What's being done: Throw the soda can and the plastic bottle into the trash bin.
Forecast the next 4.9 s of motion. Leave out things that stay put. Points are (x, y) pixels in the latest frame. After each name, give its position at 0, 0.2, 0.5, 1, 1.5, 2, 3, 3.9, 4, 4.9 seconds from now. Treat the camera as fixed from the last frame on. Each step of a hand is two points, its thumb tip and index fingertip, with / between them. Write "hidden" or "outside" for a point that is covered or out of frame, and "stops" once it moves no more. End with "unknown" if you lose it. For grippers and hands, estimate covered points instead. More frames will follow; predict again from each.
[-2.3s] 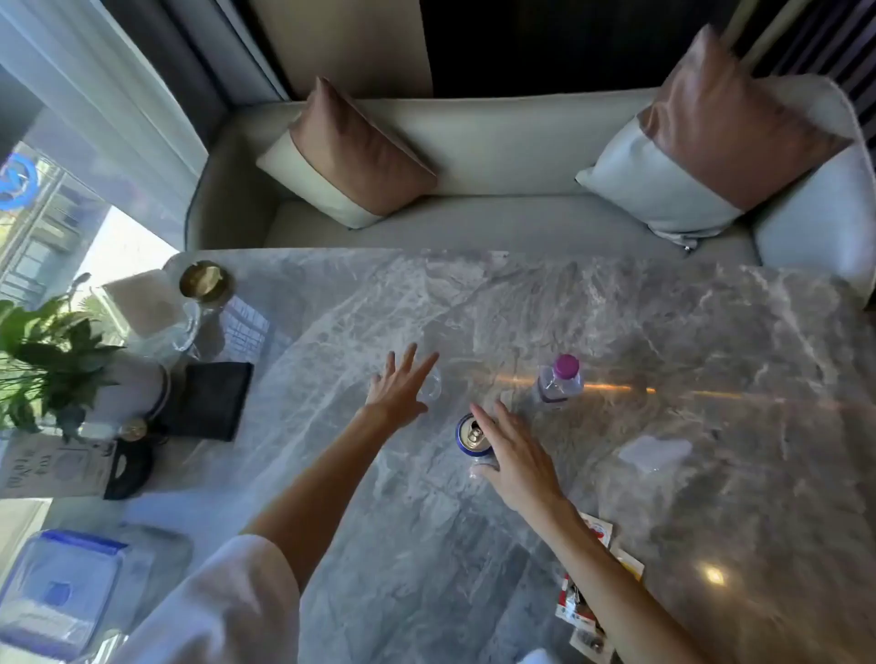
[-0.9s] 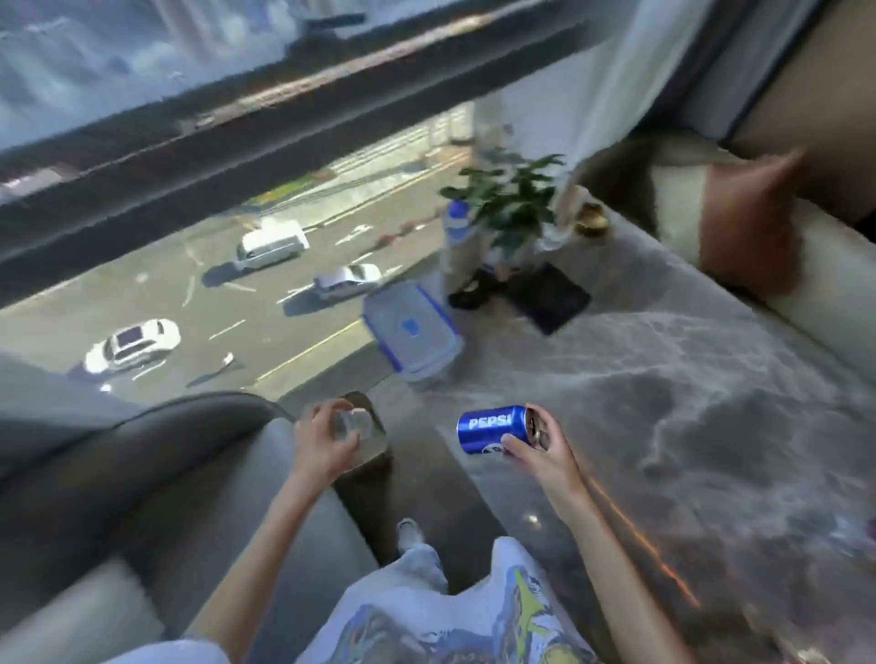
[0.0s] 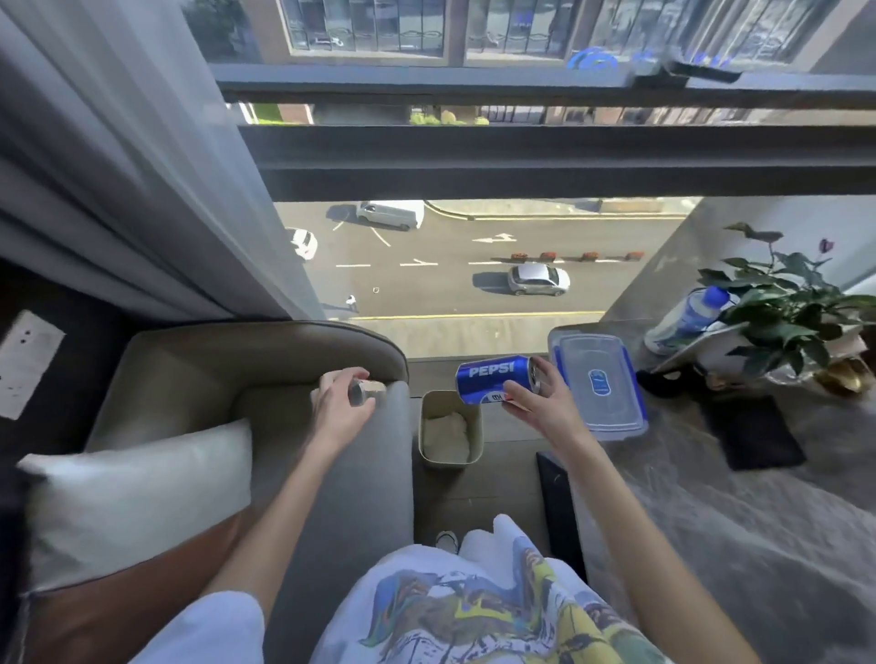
blue Pepsi can: (497, 379) (502, 371) (473, 396) (457, 426) (448, 449) stops
small clear plastic cup: (365, 392) (401, 375) (415, 392) hidden hidden hidden hidden hidden hidden hidden
left hand: (368, 401)/(371, 377) (406, 383)/(402, 360) (424, 391)/(408, 389) (439, 431)/(437, 416) (441, 431)/(439, 408) (450, 452)/(442, 424) outside outside outside outside
right hand: (506, 387)/(523, 357) (505, 370)/(526, 344) (466, 388)/(485, 374) (455, 430)/(454, 410) (458, 435)/(466, 409) (488, 467)/(495, 430) outside outside outside outside

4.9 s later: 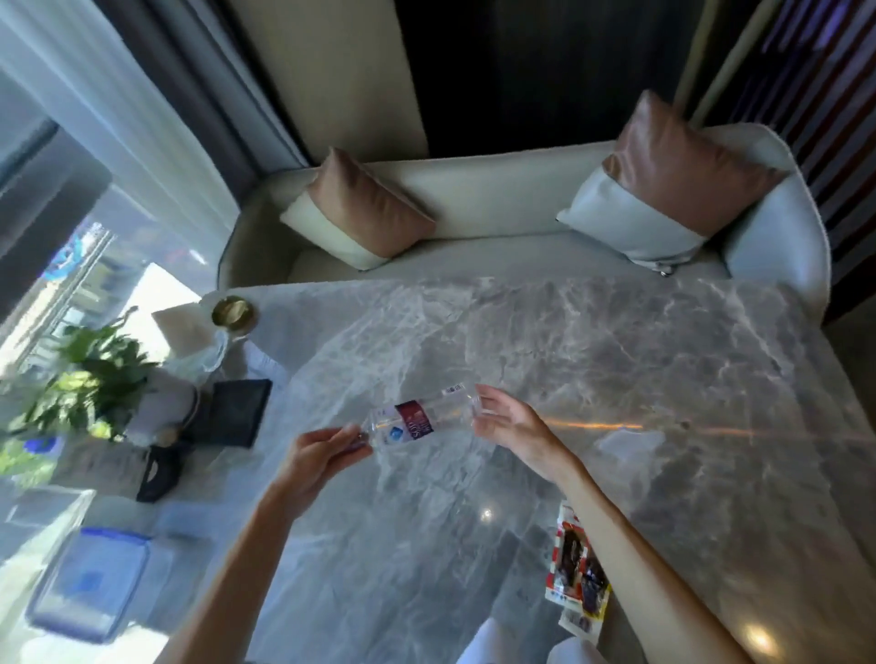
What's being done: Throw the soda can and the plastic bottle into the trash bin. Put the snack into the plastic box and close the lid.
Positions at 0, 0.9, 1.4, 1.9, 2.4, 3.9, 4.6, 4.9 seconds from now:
clear plastic bottle with purple cap: (415, 418) outside outside outside (210, 663) hidden hidden hidden
left hand: (353, 433)/(364, 437) outside outside outside outside outside (244, 580)/(258, 551) (378, 576)/(384, 548)
right hand: (471, 423)/(472, 390) outside outside outside (220, 633)/(223, 635) outside (311, 612)/(345, 568) (485, 642)/(513, 604)

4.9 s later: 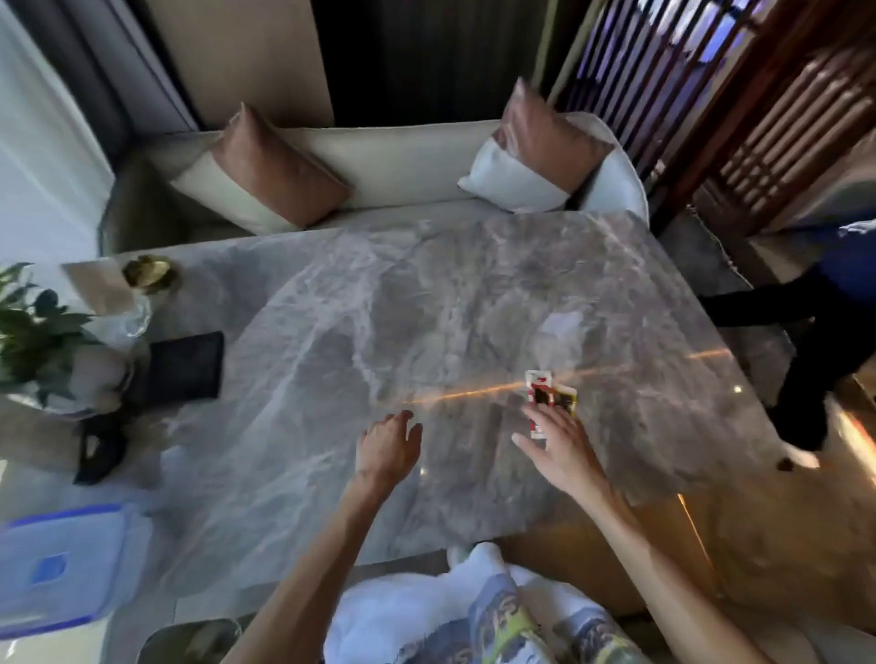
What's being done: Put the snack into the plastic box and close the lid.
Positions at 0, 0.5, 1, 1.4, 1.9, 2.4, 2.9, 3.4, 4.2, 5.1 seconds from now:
clear plastic box with blue latches: (62, 571) (62, 571) (62, 571) (50, 575) (225, 505) (419, 471) (422, 462) (415, 449) (420, 440) (353, 453)
clear box lid with blue label: (49, 568) (49, 568) (49, 568) (45, 569) (224, 499) (419, 466) (421, 459) (414, 446) (420, 437) (447, 441)
left hand: (419, 425)/(411, 413) (371, 420)/(363, 410) outside outside/(0, 620) (176, 537)/(147, 525) (378, 474)/(381, 473) (378, 468)/(382, 462) (368, 449)/(382, 445) (379, 452)/(369, 415) (353, 483)/(323, 488)
right hand: (516, 440)/(525, 414) (482, 415)/(487, 391) (142, 495)/(154, 461) (49, 532)/(85, 505) (265, 486)/(266, 463) (454, 465)/(464, 470) (467, 451)/(458, 462) (464, 450)/(459, 450) (447, 422)/(449, 401) (474, 436)/(480, 418)

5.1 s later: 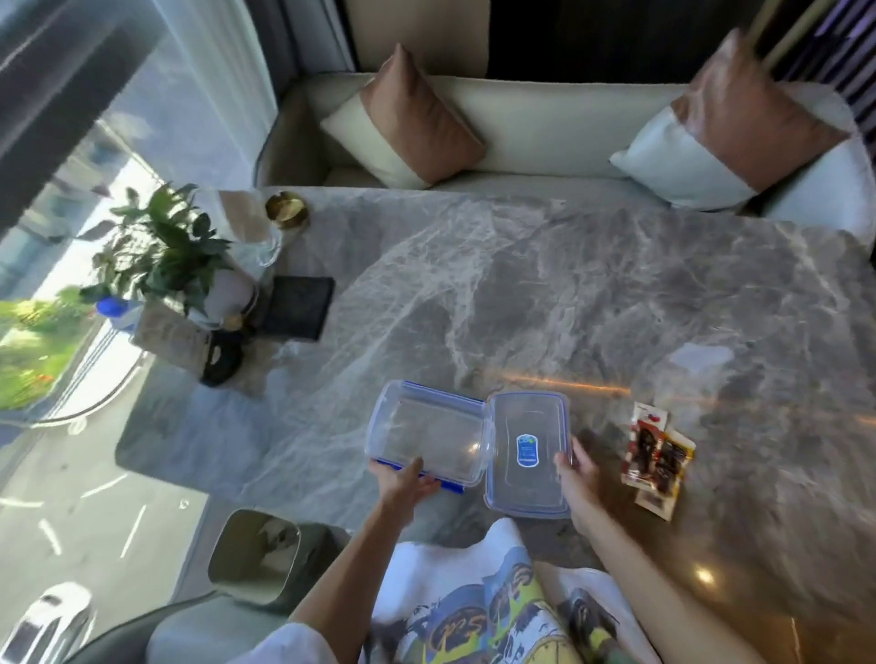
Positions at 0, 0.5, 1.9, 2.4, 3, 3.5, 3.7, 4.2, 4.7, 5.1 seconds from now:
red and yellow snack packets: (656, 459) (656, 459) (677, 469) (673, 472) (677, 465) (671, 478) (650, 472) (591, 450) (444, 426) (426, 424)
left hand: (421, 465)/(393, 458) (421, 460)/(396, 460) (668, 477)/(653, 481) (682, 495)/(665, 492) (657, 497)/(660, 477) (646, 488)/(644, 489) (627, 478)/(623, 478) (569, 465)/(558, 462) (406, 427)/(397, 415) (389, 420)/(393, 423)
right hand: (559, 460)/(571, 441) (532, 486)/(544, 435) (692, 450)/(691, 442) (691, 464)/(674, 426) (714, 469)/(709, 441) (715, 476)/(704, 469) (696, 463)/(688, 459) (639, 461)/(628, 445) (479, 438)/(480, 423) (446, 430)/(445, 423)

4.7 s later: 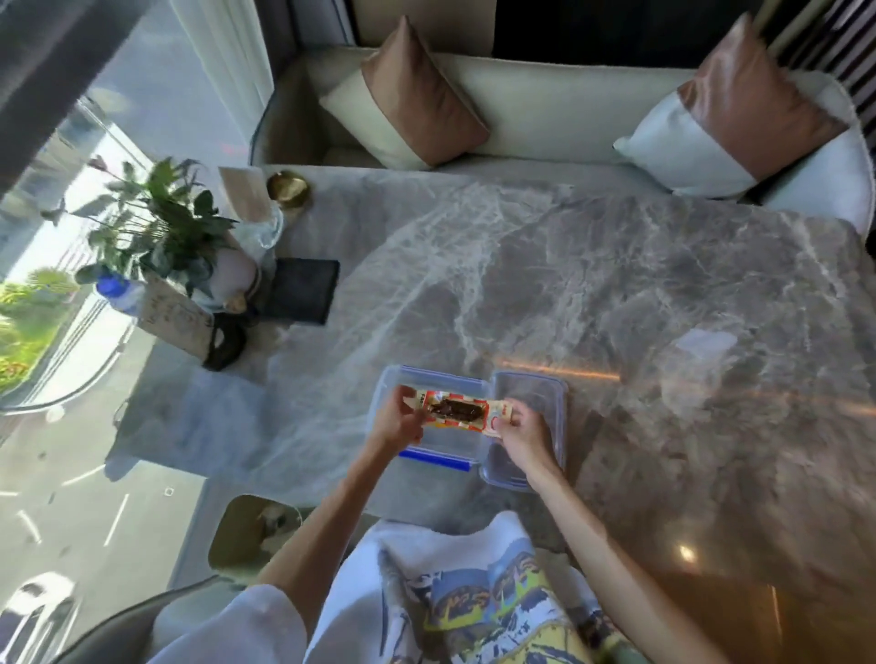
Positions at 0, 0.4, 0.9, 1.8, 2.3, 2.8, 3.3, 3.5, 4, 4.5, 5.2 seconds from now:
clear box lid with blue label: (526, 427) (526, 427) (526, 427) (526, 427) (526, 427) (531, 428) (541, 368) (477, 362) (439, 406) stops
red and yellow snack packets: (458, 411) (440, 411) (434, 410) (434, 413) (441, 424) stops
left hand: (423, 412)/(414, 400) (404, 405)/(407, 408) (413, 410)/(419, 410) (417, 412)/(416, 415) (470, 387)/(469, 382) (520, 393)/(530, 371) (504, 333)/(494, 322) (426, 350)/(414, 360) (383, 405)/(376, 413) (384, 410)/(371, 402) (415, 401)/(402, 371)
right hand: (496, 421)/(496, 407) (462, 414)/(459, 408) (454, 409)/(467, 389) (458, 417)/(465, 396) (519, 425)/(512, 412) (546, 508)/(534, 510) (580, 418)/(587, 405) (527, 384)/(542, 371) (484, 423)/(500, 399) (485, 426)/(498, 403) (453, 423)/(489, 449)

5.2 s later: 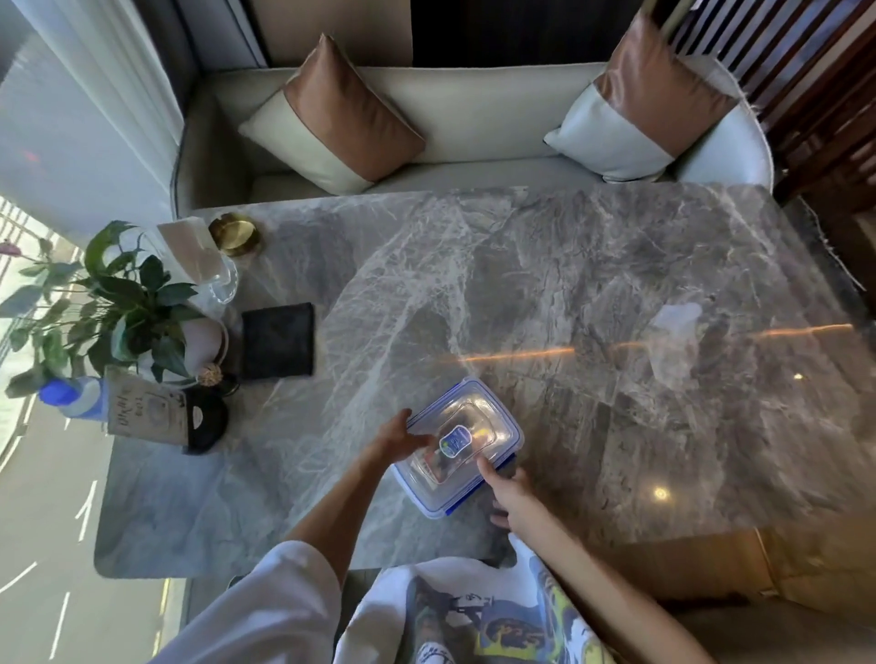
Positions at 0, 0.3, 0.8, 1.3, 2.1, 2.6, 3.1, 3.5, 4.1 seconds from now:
clear plastic box with blue latches: (456, 450) (457, 432) (447, 435) (449, 435) (456, 431) (471, 425) (471, 424) (469, 422) (317, 464)
clear box lid with blue label: (456, 442) (461, 425) (449, 427) (451, 428) (457, 423) (471, 419) (471, 420) (470, 418) (315, 461)
red and yellow snack packets: (456, 450) (454, 432) (448, 436) (450, 435) (454, 430) (469, 424) (471, 425) (469, 426) (322, 464)
left hand: (434, 439)/(409, 409) (447, 445)/(419, 436) (438, 445)/(410, 444) (419, 440)/(409, 442) (452, 458)/(420, 449) (432, 433)/(412, 430) (458, 441)/(435, 392) (475, 463)/(454, 410) (318, 512)/(290, 460)
right hand: (478, 452)/(513, 467) (488, 415)/(501, 422) (470, 420)/(481, 413) (467, 424)/(506, 430) (471, 392)/(475, 378) (507, 411)/(528, 386) (498, 427)/(513, 381) (501, 462)/(502, 408) (344, 502)/(338, 445)

